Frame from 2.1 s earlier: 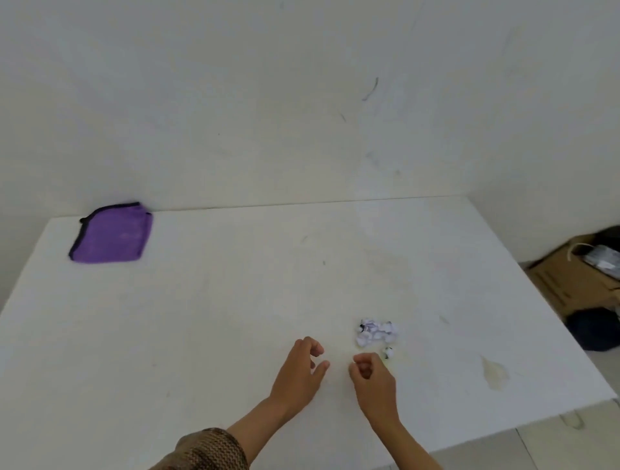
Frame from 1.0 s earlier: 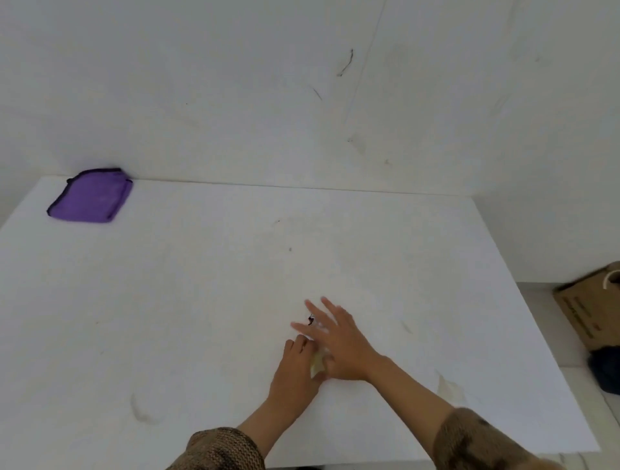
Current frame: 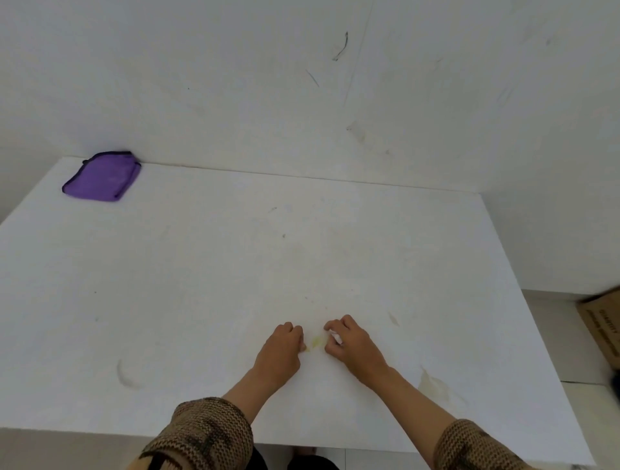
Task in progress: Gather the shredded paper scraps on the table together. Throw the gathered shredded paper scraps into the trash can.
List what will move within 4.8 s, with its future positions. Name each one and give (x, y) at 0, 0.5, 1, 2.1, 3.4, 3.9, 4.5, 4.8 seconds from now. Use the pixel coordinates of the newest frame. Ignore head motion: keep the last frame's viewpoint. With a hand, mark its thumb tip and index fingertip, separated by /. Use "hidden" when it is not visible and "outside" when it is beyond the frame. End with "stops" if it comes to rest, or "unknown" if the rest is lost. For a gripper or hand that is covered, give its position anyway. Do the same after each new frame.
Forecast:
white shredded paper scraps: (335, 337) (326, 335) (332, 327) (372, 337) (370, 328) (377, 309) (468, 338) (534, 359)
small yellow scrap: (314, 343) (304, 346) (303, 348) (291, 353) (354, 312) (360, 297) (438, 303) (497, 326)
left hand: (296, 340)/(301, 343) (318, 345)/(316, 327) (300, 339)/(302, 342) (283, 350)/(282, 361) (352, 309)/(353, 313) (336, 285)/(339, 291) (435, 312)/(435, 326) (491, 329)/(485, 331)
right hand: (329, 338)/(326, 328) (313, 339)/(312, 332) (325, 339)/(316, 332) (368, 305)/(372, 318) (353, 316)/(354, 315) (364, 302)/(359, 307) (444, 313)/(441, 316) (502, 336)/(502, 338)

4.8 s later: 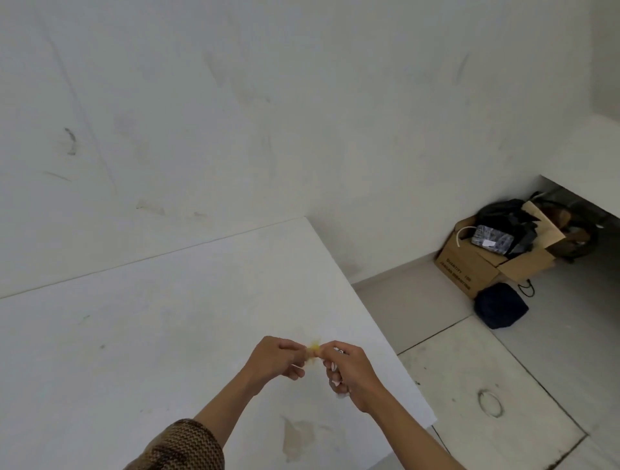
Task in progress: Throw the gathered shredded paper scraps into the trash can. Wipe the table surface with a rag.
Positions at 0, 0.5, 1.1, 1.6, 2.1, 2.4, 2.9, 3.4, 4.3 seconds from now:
white shredded paper scraps: (335, 373) (409, 338) (438, 342) (419, 365) (419, 365) (419, 365) hidden hidden hidden
small yellow scrap: (314, 349) (364, 344) (419, 344) (420, 354) hidden hidden hidden hidden hidden
left hand: (310, 355)/(309, 358) (362, 345)/(358, 340) (400, 330)/(399, 331) (404, 333)/(397, 327) (399, 342)/(393, 334) (402, 345)/(396, 334) (376, 345)/(378, 322) (256, 369)/(261, 335) outside
right hand: (320, 357)/(317, 361) (387, 329)/(382, 328) (425, 342)/(426, 346) (429, 350)/(424, 350) (428, 353)/(424, 347) (429, 355)/(433, 340) (414, 346)/(426, 326) (302, 357)/(317, 322) (16, 408)/(27, 348)

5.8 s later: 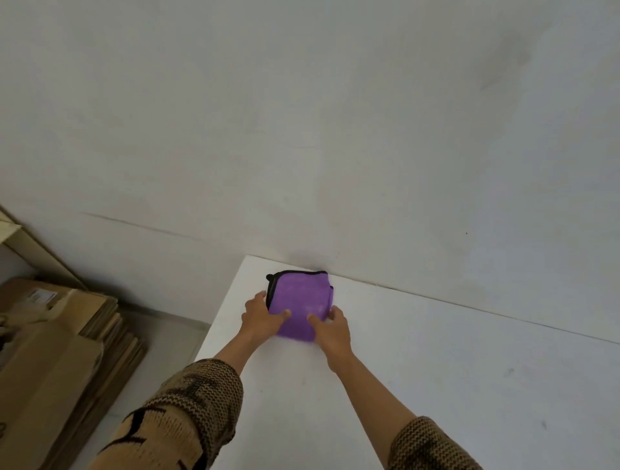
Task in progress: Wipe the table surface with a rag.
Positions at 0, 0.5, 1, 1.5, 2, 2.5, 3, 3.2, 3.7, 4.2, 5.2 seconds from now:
purple rag with black trim: (299, 303) (371, 384) outside outside outside outside outside outside (359, 410) (330, 329) (303, 365)
left hand: (290, 311)/(262, 292) (349, 364)/(350, 365) outside outside outside outside outside outside (263, 419)/(253, 389) (226, 369)/(217, 345) (312, 378)/(306, 357)
right hand: (308, 316)/(327, 306) (389, 363)/(388, 357) outside outside outside outside outside/(232, 457) outside/(312, 441) (330, 401)/(338, 372) (309, 323)/(323, 302) (335, 365)/(330, 343)

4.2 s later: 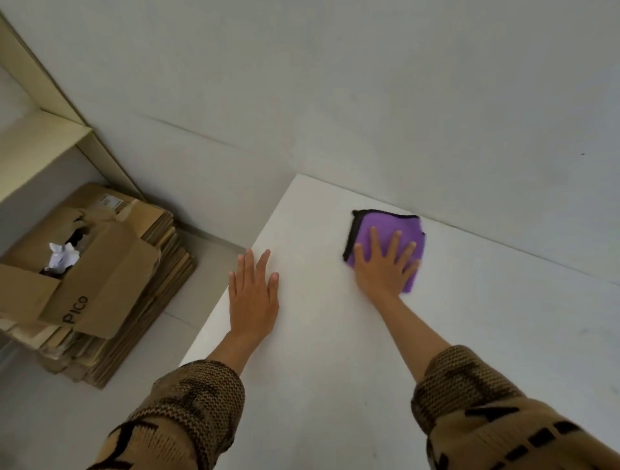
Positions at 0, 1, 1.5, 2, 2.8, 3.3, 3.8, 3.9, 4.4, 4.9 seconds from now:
purple rag with black trim: (386, 249) (343, 274) (481, 274) (551, 340) outside outside outside outside outside (606, 391)
left hand: (272, 273)/(264, 251) (358, 296)/(352, 278) (494, 298)/(487, 268) (581, 365)/(545, 314) (571, 449)/(568, 421) (418, 461)/(402, 420) outside/(455, 450) outside/(485, 463) outside/(547, 457) (551, 355)/(540, 322)
right hand: (358, 247)/(375, 230) (384, 288)/(380, 267) (537, 360)/(542, 337) (613, 421)/outside outside/(601, 446) outside outside outside outside (567, 414)/(567, 365)

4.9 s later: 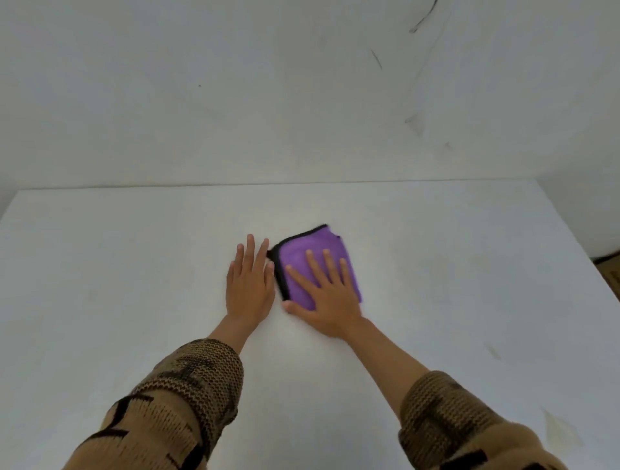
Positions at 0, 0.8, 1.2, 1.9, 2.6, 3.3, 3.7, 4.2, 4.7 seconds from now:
purple rag with black trim: (316, 269) (364, 203) (371, 266) (358, 364) (374, 447) outside (483, 379) (435, 291) (401, 228)
left hand: (269, 262)/(263, 239) (283, 222)/(279, 199) (396, 266)/(393, 238) (377, 361)/(348, 330) (413, 444)/(373, 403) (480, 409)/(462, 377) (443, 362)/(423, 334) (405, 278)/(387, 259) (383, 220)/(369, 207)
right hand: (288, 302)/(293, 264) (339, 213)/(349, 192) (368, 293)/(360, 262) (510, 364)/(491, 343) (559, 423)/(539, 389) (596, 430)/(585, 389) (456, 397)/(443, 355) (411, 307)/(401, 277) (378, 240)/(370, 220)

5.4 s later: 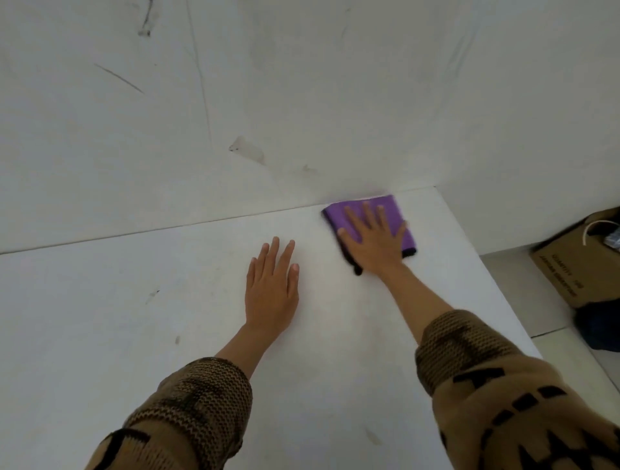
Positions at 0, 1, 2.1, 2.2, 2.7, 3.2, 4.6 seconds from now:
purple rag with black trim: (370, 232) (464, 448) outside outside outside outside (430, 232)
left hand: (293, 266)/(289, 241) outside/(382, 407) outside outside outside outside/(300, 455) (449, 262)/(425, 220)
right hand: (343, 229)/(350, 205) (436, 464)/(419, 419) outside/(615, 458) outside outside outside (454, 295)/(462, 274)

